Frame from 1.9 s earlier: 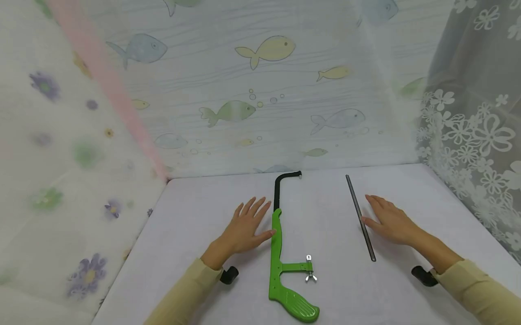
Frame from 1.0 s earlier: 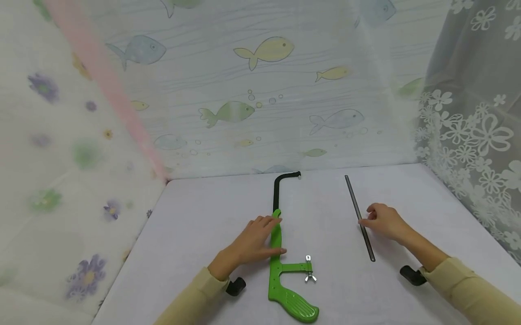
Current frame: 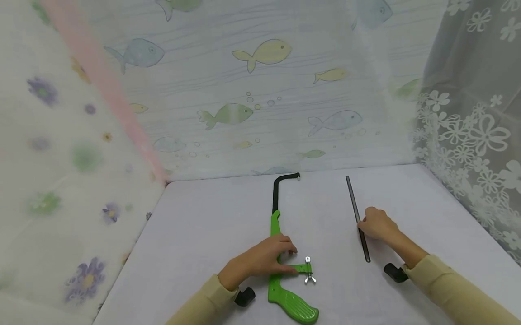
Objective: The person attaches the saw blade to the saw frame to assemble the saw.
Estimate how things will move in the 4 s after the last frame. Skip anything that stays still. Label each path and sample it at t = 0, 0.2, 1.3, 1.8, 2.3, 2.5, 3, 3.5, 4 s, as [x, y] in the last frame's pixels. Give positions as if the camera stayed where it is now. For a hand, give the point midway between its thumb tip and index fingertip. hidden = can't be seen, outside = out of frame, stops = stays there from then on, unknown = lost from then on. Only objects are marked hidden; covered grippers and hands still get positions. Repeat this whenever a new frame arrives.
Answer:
thin metal saw blade: [357, 218] [357, 218] [357, 217] [358, 217] [346, 210] [336, 212] [326, 213] [320, 212] [316, 213]
right hand: [362, 224] [362, 224] [361, 224] [358, 224] [347, 219] [336, 220] [325, 219] [320, 217] [315, 217]

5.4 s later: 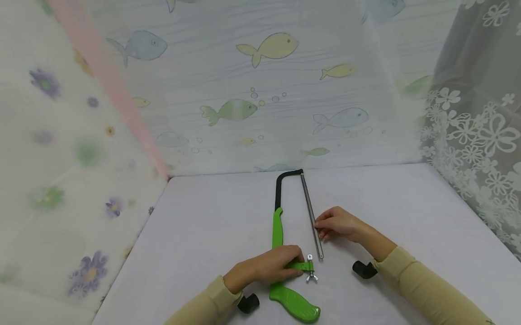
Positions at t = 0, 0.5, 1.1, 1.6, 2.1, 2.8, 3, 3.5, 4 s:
right hand: [311, 225] [307, 226] [305, 226] [306, 228] [308, 233] [313, 273] [316, 280] [316, 284] [312, 283]

